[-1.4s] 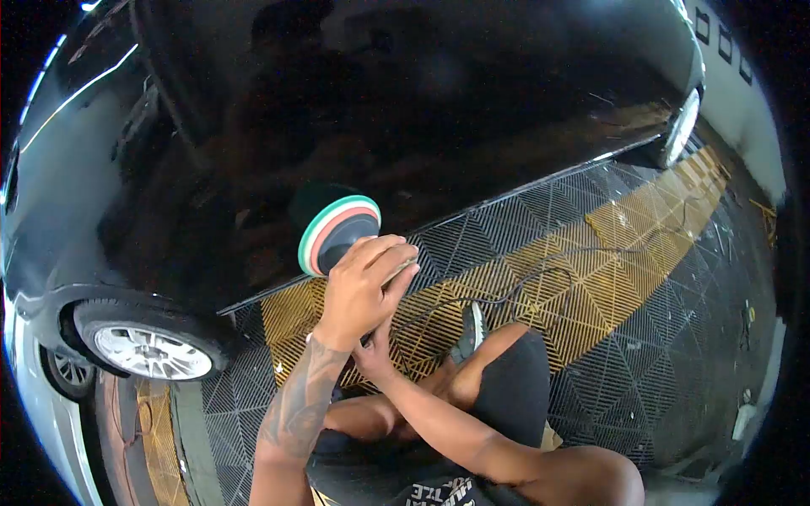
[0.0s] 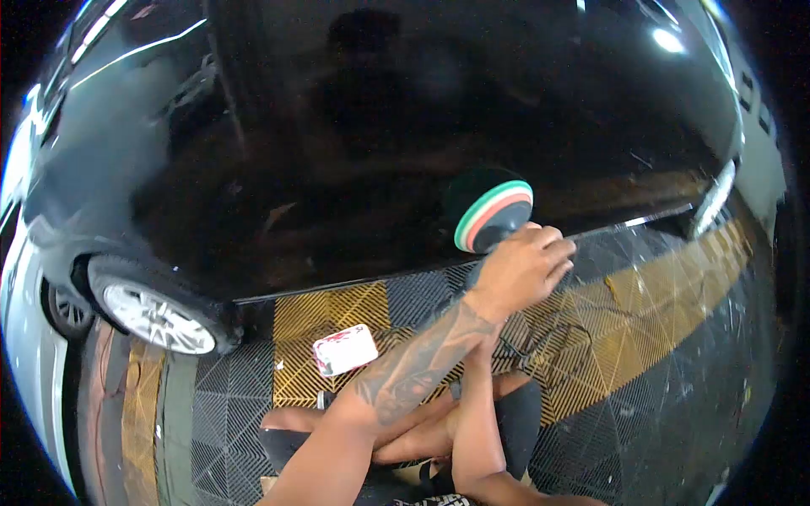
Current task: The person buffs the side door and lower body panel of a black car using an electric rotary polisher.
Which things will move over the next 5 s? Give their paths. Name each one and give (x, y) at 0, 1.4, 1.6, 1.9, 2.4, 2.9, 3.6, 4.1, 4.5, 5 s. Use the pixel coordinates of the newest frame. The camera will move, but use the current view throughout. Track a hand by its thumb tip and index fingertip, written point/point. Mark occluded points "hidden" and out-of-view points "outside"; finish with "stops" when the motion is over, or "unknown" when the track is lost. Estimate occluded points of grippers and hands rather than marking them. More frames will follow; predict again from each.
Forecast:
electric rotary polisher with green pad: (506, 240) (210, 296) (235, 286) (321, 247) (255, 268) (234, 279) (450, 228) (557, 184) (463, 180) (242, 220)
left hand: (567, 268)/(567, 253) (176, 312)/(171, 293) (205, 301)/(198, 280) (314, 259)/(297, 237) (228, 279)/(220, 262) (201, 290)/(195, 269) (486, 233)/(485, 211) (612, 195)/(609, 173) (510, 171)/(502, 141) (209, 207)/(201, 186)
right hand: (479, 310)/(491, 289) (261, 345)/(245, 281) (284, 339)/(280, 271) (339, 321)/(382, 249) (291, 331)/(314, 258) (274, 340)/(280, 270) (406, 305)/(475, 248) (500, 259)/(559, 227) (419, 275)/(491, 211) (271, 298)/(309, 210)

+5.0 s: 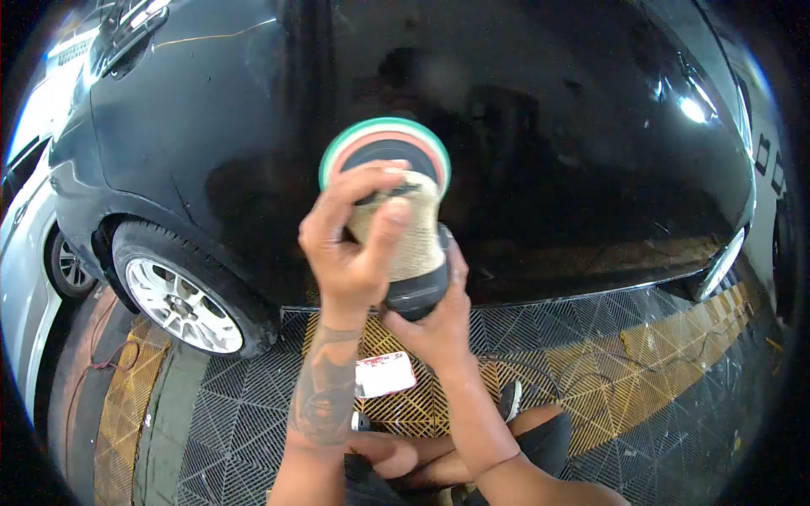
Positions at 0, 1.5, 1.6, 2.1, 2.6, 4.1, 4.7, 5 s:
electric rotary polisher with green pad: (400, 225) (617, 212) (593, 204) (401, 204) (407, 245) (419, 274) (500, 303) (574, 301)
left hand: (402, 203)/(394, 178) (672, 220)/(665, 192) (656, 206)/(650, 181) (430, 150)/(413, 130) (425, 210)/(411, 194) (461, 274)/(456, 254) (547, 314)/(545, 301) (614, 314)/(611, 305)
right hand: (386, 308)/(447, 232) (573, 282)/(613, 245) (548, 282)/(597, 239) (379, 288)/(448, 208) (387, 324)/(447, 245) (380, 341)/(442, 284) (444, 359)/(489, 323) (522, 344)/(546, 326)

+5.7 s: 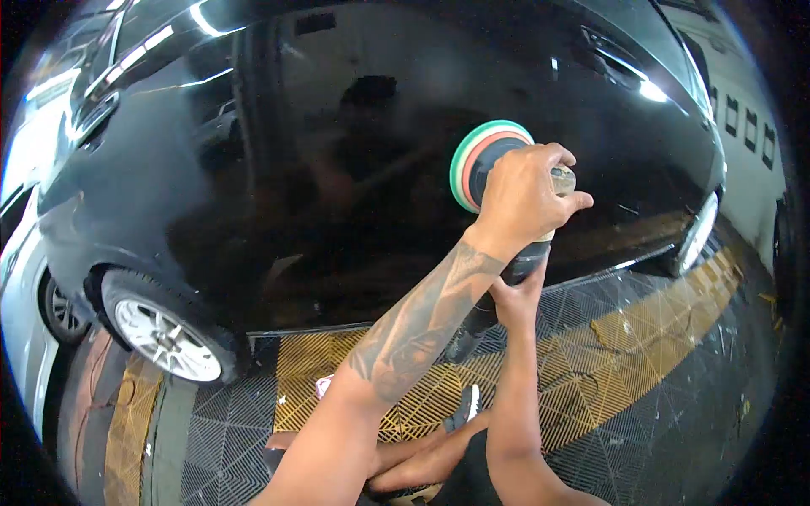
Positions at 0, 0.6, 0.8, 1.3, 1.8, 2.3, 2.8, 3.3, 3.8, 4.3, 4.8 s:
electric rotary polisher with green pad: (521, 202) (272, 233) (208, 244) (267, 227) (482, 200) (520, 164) (211, 196) (297, 235) (525, 218) (493, 235) (288, 263)
left hand: (586, 198)/(566, 168) (270, 173)/(263, 159) (182, 189)/(178, 179) (248, 162)/(241, 150) (519, 144)/(502, 132) (580, 123)/(561, 109) (200, 103)/(187, 105) (283, 167)/(268, 167) (586, 189)/(573, 178) (541, 212)/(533, 197) (264, 219)/(262, 208)
right hand: (479, 268)/(527, 230) (288, 354)/(328, 297) (249, 449)/(248, 422) (273, 478)/(270, 462) (456, 307)/(512, 251) (485, 265)/(532, 223) (290, 342)/(326, 273) (358, 359)/(369, 333) (459, 345)/(464, 334) (434, 352)/(442, 343) (340, 360)/(356, 343)

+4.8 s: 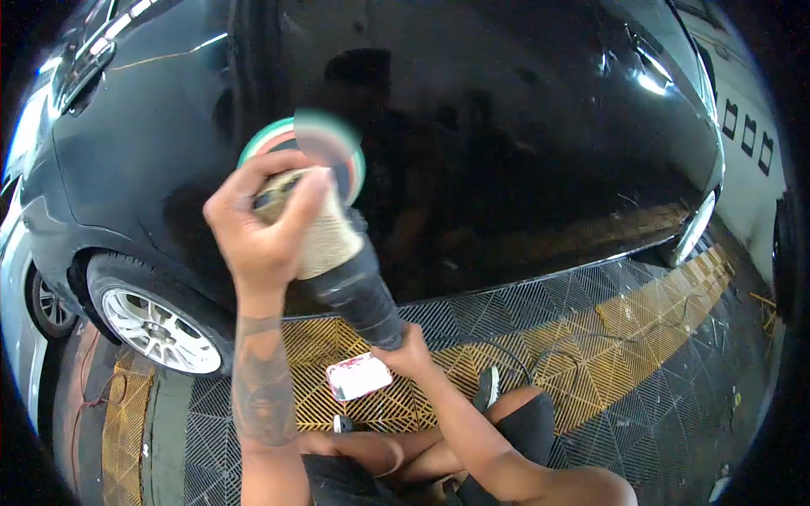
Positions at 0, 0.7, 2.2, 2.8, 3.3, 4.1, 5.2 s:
electric rotary polisher with green pad: (321, 238) (476, 251) (266, 302) (391, 249) (495, 256) (487, 294) (568, 255)
left hand: (319, 177)/(314, 163) (544, 232)/(534, 217) (212, 258)/(206, 240) (414, 210)/(401, 188) (578, 250)/(572, 237) (528, 284)/(523, 273) (611, 254)/(609, 242)
right hand: (369, 348)/(383, 328) (431, 358)/(436, 347) (348, 365)/(352, 348) (403, 349)/(409, 324) (421, 351)/(425, 341) (442, 342)/(483, 312) (524, 289)/(559, 274)

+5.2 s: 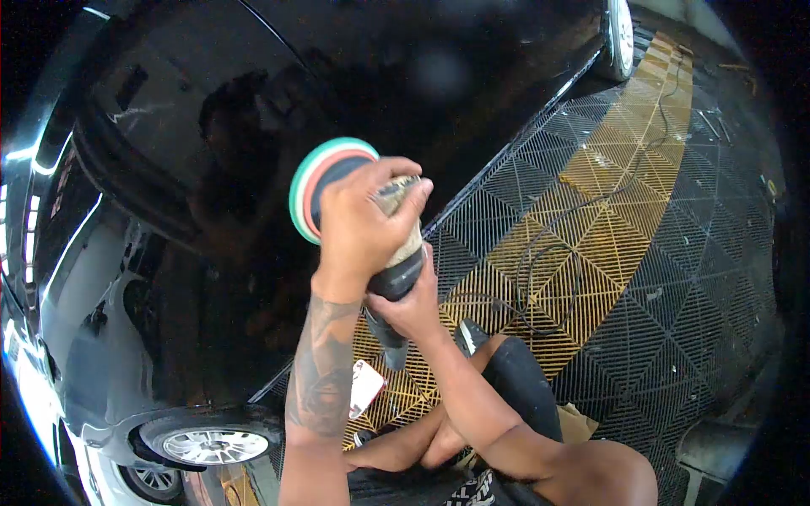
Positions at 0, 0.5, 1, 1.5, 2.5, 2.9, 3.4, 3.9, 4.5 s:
electric rotary polisher with green pad: (376, 228) (381, 216) (391, 257) (410, 283) (374, 306) (394, 288) (352, 334) (414, 268) (301, 365)
left hand: (425, 188)/(414, 174) (428, 181)/(416, 167) (434, 228)/(424, 216) (458, 264)/(451, 258) (412, 284)/(405, 276) (435, 275)/(429, 268) (393, 322)/(387, 316) (453, 264)/(448, 259) (316, 358)/(308, 352)
right hand: (359, 292)/(407, 236) (368, 287)/(411, 229) (369, 317)/(413, 270) (390, 334)/(422, 301) (368, 360)/(399, 316) (386, 342)/(420, 305) (351, 382)/(377, 342) (437, 314)/(430, 300) (323, 405)/(339, 358)

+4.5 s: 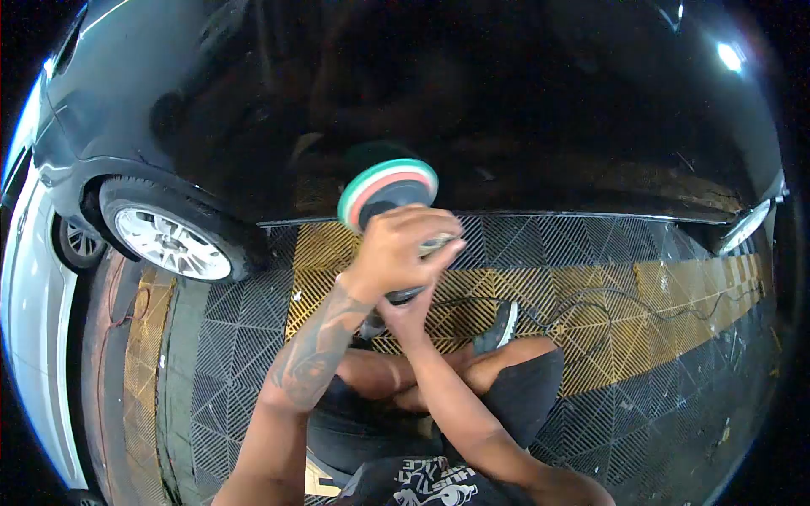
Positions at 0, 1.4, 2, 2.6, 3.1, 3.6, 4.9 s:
electric rotary polisher with green pad: (402, 234) (341, 250) (388, 254) (304, 262) (411, 240) (318, 251) (310, 208)
left hand: (457, 244)/(456, 231) (319, 257)/(316, 253) (366, 260)/(361, 257) (271, 265)/(283, 264) (403, 248)/(382, 245) (306, 248)/(297, 255) (338, 222)/(323, 200)
right hand: (370, 289)/(426, 254) (388, 284)/(372, 237) (426, 292)/(417, 241) (356, 291)/(329, 242) (441, 290)/(451, 232) (370, 288)/(350, 233) (316, 281)/(348, 212)

